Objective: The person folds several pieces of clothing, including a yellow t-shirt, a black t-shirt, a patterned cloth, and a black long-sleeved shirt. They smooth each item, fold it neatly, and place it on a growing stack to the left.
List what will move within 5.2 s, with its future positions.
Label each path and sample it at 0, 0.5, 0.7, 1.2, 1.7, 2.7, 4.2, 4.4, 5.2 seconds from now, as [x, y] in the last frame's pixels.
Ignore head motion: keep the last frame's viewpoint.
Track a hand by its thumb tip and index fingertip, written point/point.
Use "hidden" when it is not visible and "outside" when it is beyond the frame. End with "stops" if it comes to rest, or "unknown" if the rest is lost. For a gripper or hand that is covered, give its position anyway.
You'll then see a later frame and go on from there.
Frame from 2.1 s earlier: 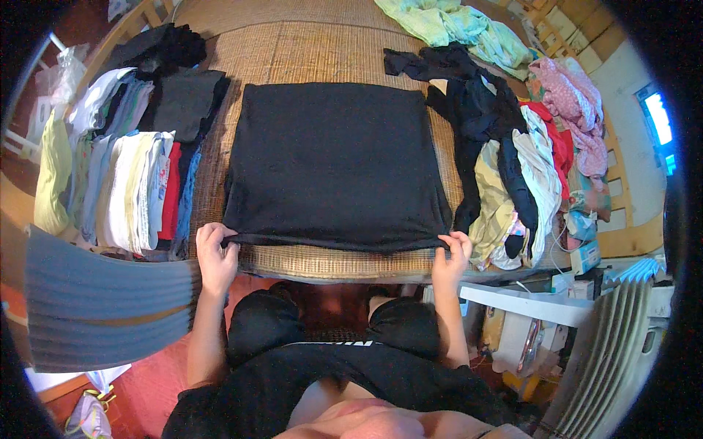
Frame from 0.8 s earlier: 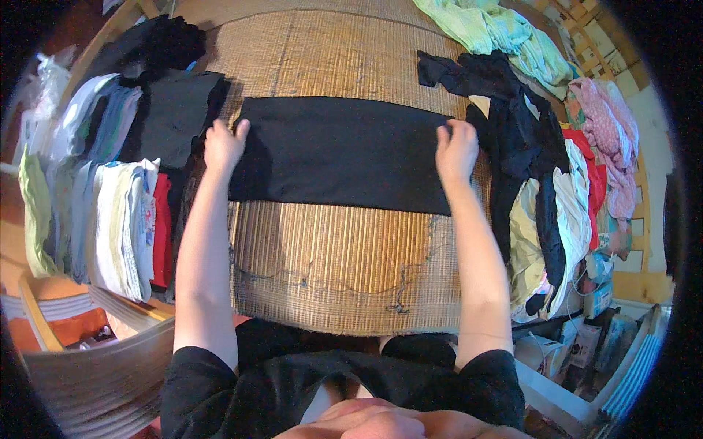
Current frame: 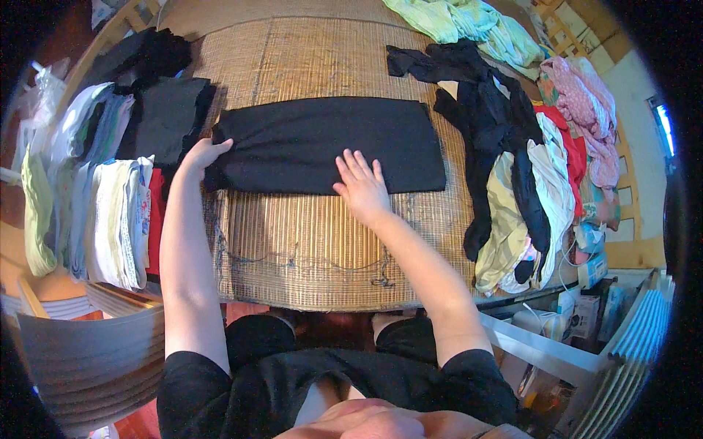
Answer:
folded black t-shirt: [330, 145] [350, 152] [359, 140] [371, 147] [373, 153] [349, 79] [349, 172] [346, 172] [99, 177]
left hand: [232, 140]/[222, 144] [359, 118]/[352, 101] [412, 141]/[403, 123] [343, 206]/[349, 185] [332, 166]/[318, 152] [265, 97]/[263, 84] [307, 186]/[283, 167] [308, 164]/[291, 169] [79, 261]/[75, 267]
right hand: [336, 186]/[340, 158] [389, 105]/[361, 117] [398, 104]/[390, 109] [409, 147]/[416, 138] [413, 144]/[435, 138] [413, 106]/[416, 78] [382, 198]/[413, 175] [382, 176]/[393, 175] [118, 106]/[118, 88]

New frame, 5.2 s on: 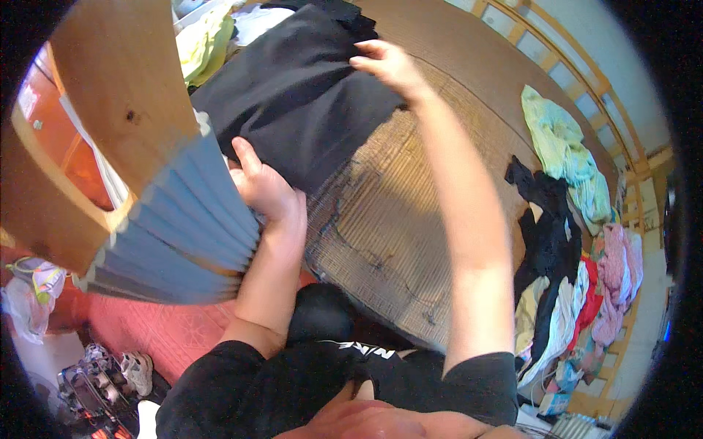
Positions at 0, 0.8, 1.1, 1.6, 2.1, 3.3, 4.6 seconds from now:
folded black t-shirt: [297, 97] [272, 138] stops
black long-sleeved shirt: [549, 203] [549, 203] [549, 203] [549, 203] [560, 218] [486, 225] [510, 268]
left hand: [237, 141]/[215, 140] [359, 164]/[341, 125] [425, 263]/[445, 237] [414, 314]/[424, 306] [455, 261]/[456, 256] [455, 234]/[446, 241] [388, 272]/[385, 259]
right hand: [351, 64]/[351, 48] [354, 128]/[354, 124] [430, 213]/[425, 211] [532, 272]/[542, 266] [494, 224]/[498, 219] [484, 240]/[491, 225] [560, 281]/[559, 257]

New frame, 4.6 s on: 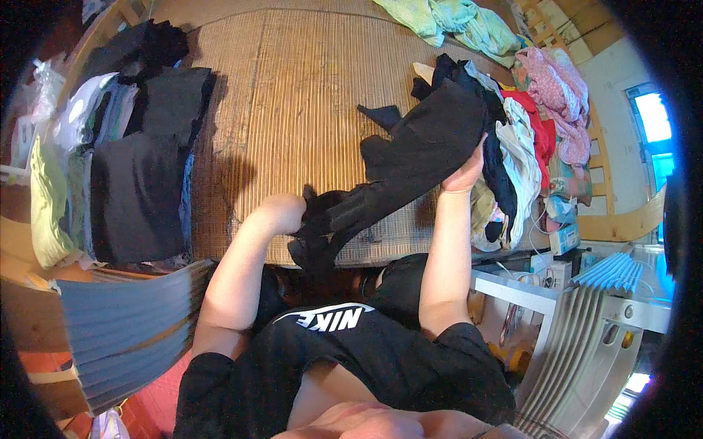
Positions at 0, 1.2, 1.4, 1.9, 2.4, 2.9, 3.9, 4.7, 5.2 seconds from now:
black long-sleeved shirt: [412, 154] [345, 151] [341, 151] [325, 133] [369, 164] [381, 163] [353, 138] [331, 135] [383, 148]
left hand: [303, 226]/[295, 215] [322, 105]/[350, 103] [355, 121]/[359, 102] [249, 39]/[286, 39] [327, 145]/[342, 149] [355, 136]/[374, 146] [313, 68]/[303, 45] [278, 64]/[307, 25] [379, 96]/[396, 78]
right hand: [484, 134]/[467, 111] [381, 136]/[362, 140] [398, 118]/[356, 114] [432, 119]/[373, 106] [450, 125]/[409, 111] [462, 126]/[415, 106] [452, 117]/[432, 112] [390, 146]/[390, 138] [378, 136]/[368, 128]

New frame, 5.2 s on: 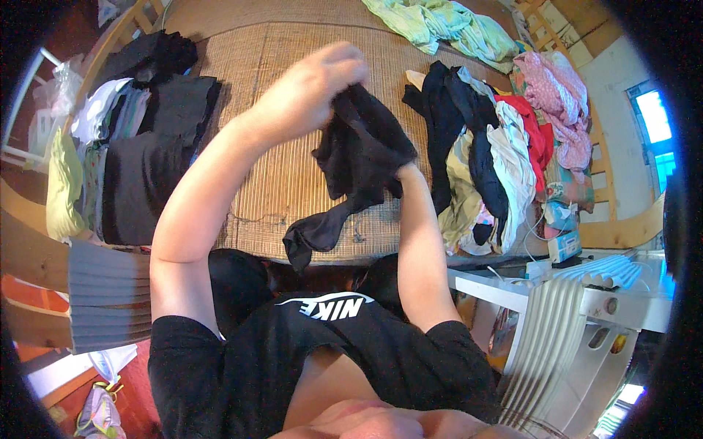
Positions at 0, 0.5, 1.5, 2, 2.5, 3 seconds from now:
black long-sleeved shirt: [362, 148] [312, 158] [261, 176] [242, 167] [330, 143] [344, 165]
left hand: [343, 98]/[355, 81] [233, 120]/[235, 103] [188, 130]/[195, 99] [185, 132]/[187, 99] [236, 133]/[238, 121] [271, 156]/[270, 149]
right hand: [361, 138]/[353, 131] [365, 146]/[376, 158] [297, 171]/[294, 185] [288, 142]/[269, 147] [386, 134]/[389, 114] [414, 142]/[415, 124]

